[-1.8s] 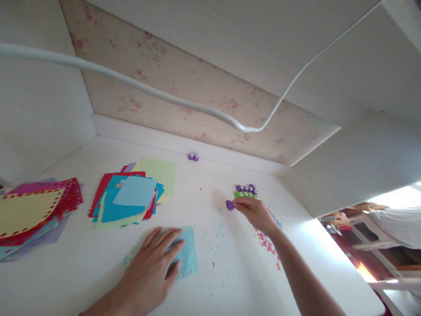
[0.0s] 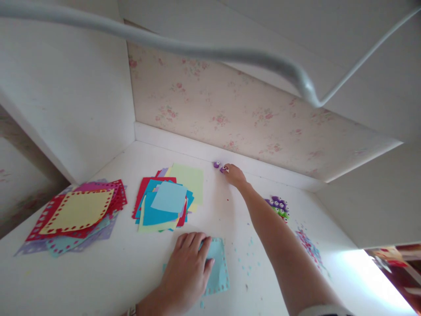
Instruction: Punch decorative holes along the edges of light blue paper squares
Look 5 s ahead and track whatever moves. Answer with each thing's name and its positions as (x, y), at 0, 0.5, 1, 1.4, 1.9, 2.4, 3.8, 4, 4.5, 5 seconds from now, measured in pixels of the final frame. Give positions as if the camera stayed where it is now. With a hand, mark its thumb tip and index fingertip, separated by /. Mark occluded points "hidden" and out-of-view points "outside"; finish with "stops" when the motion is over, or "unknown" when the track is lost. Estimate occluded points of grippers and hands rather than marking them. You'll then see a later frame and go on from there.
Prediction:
light blue paper with punched edges: (215, 266) (215, 266) (209, 276) (210, 281) (210, 280) (209, 282) (211, 285) stops
purple craft punch: (224, 169) (231, 191) (238, 251) (234, 252) (233, 253) (233, 255) (232, 252) stops
left hand: (211, 259)/(213, 241) (205, 259)/(216, 240) (215, 253)/(216, 254) (216, 252)/(216, 251) (215, 251)/(217, 246) (216, 251)/(217, 248) stops
right hand: (221, 170)/(223, 168) (231, 190)/(231, 185) (243, 248)/(235, 240) (236, 251)/(232, 249) (237, 253)/(232, 251) (236, 256)/(231, 253) (236, 259)/(232, 253) stops

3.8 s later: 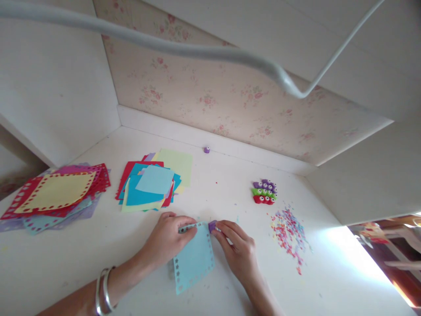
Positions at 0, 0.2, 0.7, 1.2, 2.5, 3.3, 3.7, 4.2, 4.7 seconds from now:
purple craft punch: (212, 226) (212, 227) (212, 226) (211, 227) (207, 232) (206, 233) (206, 234) (207, 233) hidden
left hand: (197, 227)/(200, 225) (197, 226)/(199, 225) (197, 227)/(201, 225) (197, 227)/(201, 225) (200, 265)/(205, 235) stops
right hand: (218, 233)/(214, 227) (217, 233)/(213, 227) (217, 232)/(213, 228) (216, 234)/(211, 228) (212, 229)/(207, 230) (211, 231)/(207, 231) (210, 231)/(207, 231) (236, 218)/(233, 237) (203, 212)/(213, 236)

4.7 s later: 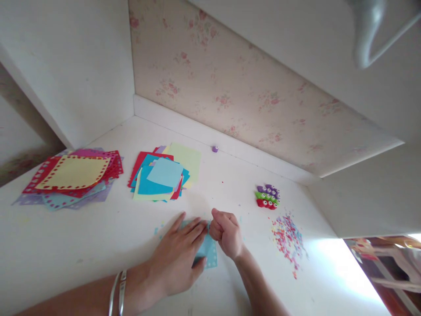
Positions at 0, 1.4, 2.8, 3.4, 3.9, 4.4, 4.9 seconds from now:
light blue paper with punched edges: (207, 250) (207, 250) (196, 240) (197, 247) (196, 252) stops
purple craft punch: (215, 148) (215, 148) (215, 155) (217, 210) (214, 220) (214, 221) (211, 223)
left hand: (203, 261)/(213, 234) (202, 241)/(206, 223) (196, 222)/(200, 219) (200, 219)/(200, 227) (201, 222)/(200, 229) (200, 222)/(199, 230) (202, 224)/(197, 235)
right hand: (213, 209)/(220, 233) (275, 186)/(272, 183) (212, 155)/(213, 154) (221, 211)/(219, 204) (217, 225)/(214, 218) (217, 227)/(214, 220) (214, 229)/(209, 222)

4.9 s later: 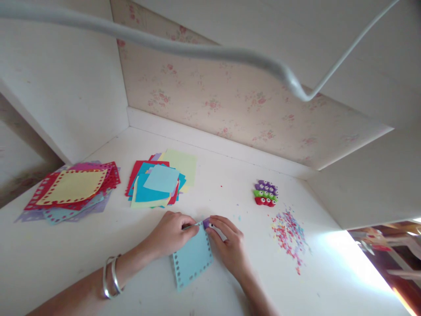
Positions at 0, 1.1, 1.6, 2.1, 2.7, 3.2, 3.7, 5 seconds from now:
purple craft punch: (207, 224) (204, 230) (198, 232) (196, 232) hidden hidden (223, 229) (258, 177)
left hand: (198, 226)/(195, 237) (198, 229)/(200, 225) (194, 266)/(196, 242) (192, 264)/(197, 243) (190, 265)/(198, 242) (189, 261)/(199, 240) (192, 263)/(199, 243) (189, 230)/(189, 229)
right hand: (210, 229)/(206, 223) (211, 227)/(205, 224) (210, 226)/(205, 229) (209, 227)/(205, 229) (201, 211)/(210, 235) (198, 212)/(207, 235) (221, 230)/(216, 228) (260, 179)/(253, 178)

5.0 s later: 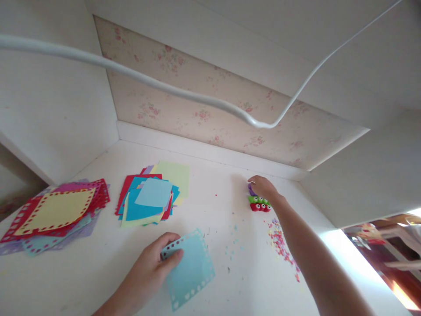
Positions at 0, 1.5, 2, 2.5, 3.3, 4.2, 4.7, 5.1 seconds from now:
light blue paper with punched edges: (189, 268) hidden (72, 208) (66, 211) stops
small plain light blue paper square: (154, 193) (154, 193) (154, 193) (154, 193) (156, 197) (172, 218) (179, 220) (224, 222)
teal paper square: (141, 208) (141, 208) (141, 208) (141, 208) hidden hidden (158, 217) (164, 216)
right hand: (253, 186)/(247, 185) (275, 233)/(275, 229) outside/(106, 270) (269, 234)/(267, 227) (247, 206)/(244, 201) (230, 218)/(229, 210) (186, 224)/(186, 207) (229, 230)/(236, 213)

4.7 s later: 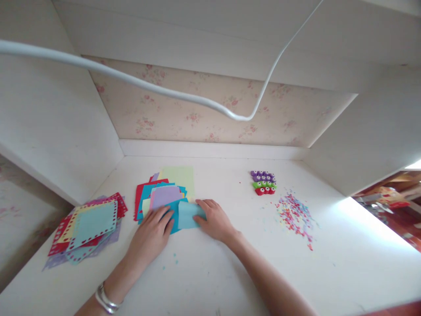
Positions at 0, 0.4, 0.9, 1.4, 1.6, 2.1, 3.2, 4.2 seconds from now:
small plain light blue paper square: (190, 214) (230, 208) (224, 195) (220, 178) (215, 185) (221, 210) stops
teal paper square: (171, 216) (177, 215) (178, 212) (174, 209) (173, 209) (172, 212) (177, 227) (176, 220)
lavender paper square: (164, 195) (164, 195) (171, 194) (172, 192) (171, 192) (171, 194) (171, 237) (166, 226)
yellow paper square: hidden hidden hidden hidden hidden hidden (172, 205) (165, 212)
left hand: (173, 221)/(174, 212) (172, 219)/(167, 203) (173, 217)/(164, 199) (170, 214)/(162, 195) (169, 214)/(161, 195) (164, 213)/(164, 199) (164, 211)/(167, 206) (158, 211)/(158, 199)
right hand: (197, 217)/(194, 202) (236, 214)/(239, 198) (230, 234)/(219, 223) (219, 195)/(218, 186) (217, 198)/(214, 195) (198, 215)/(196, 205) (184, 218)/(180, 216) (181, 213)/(178, 209)

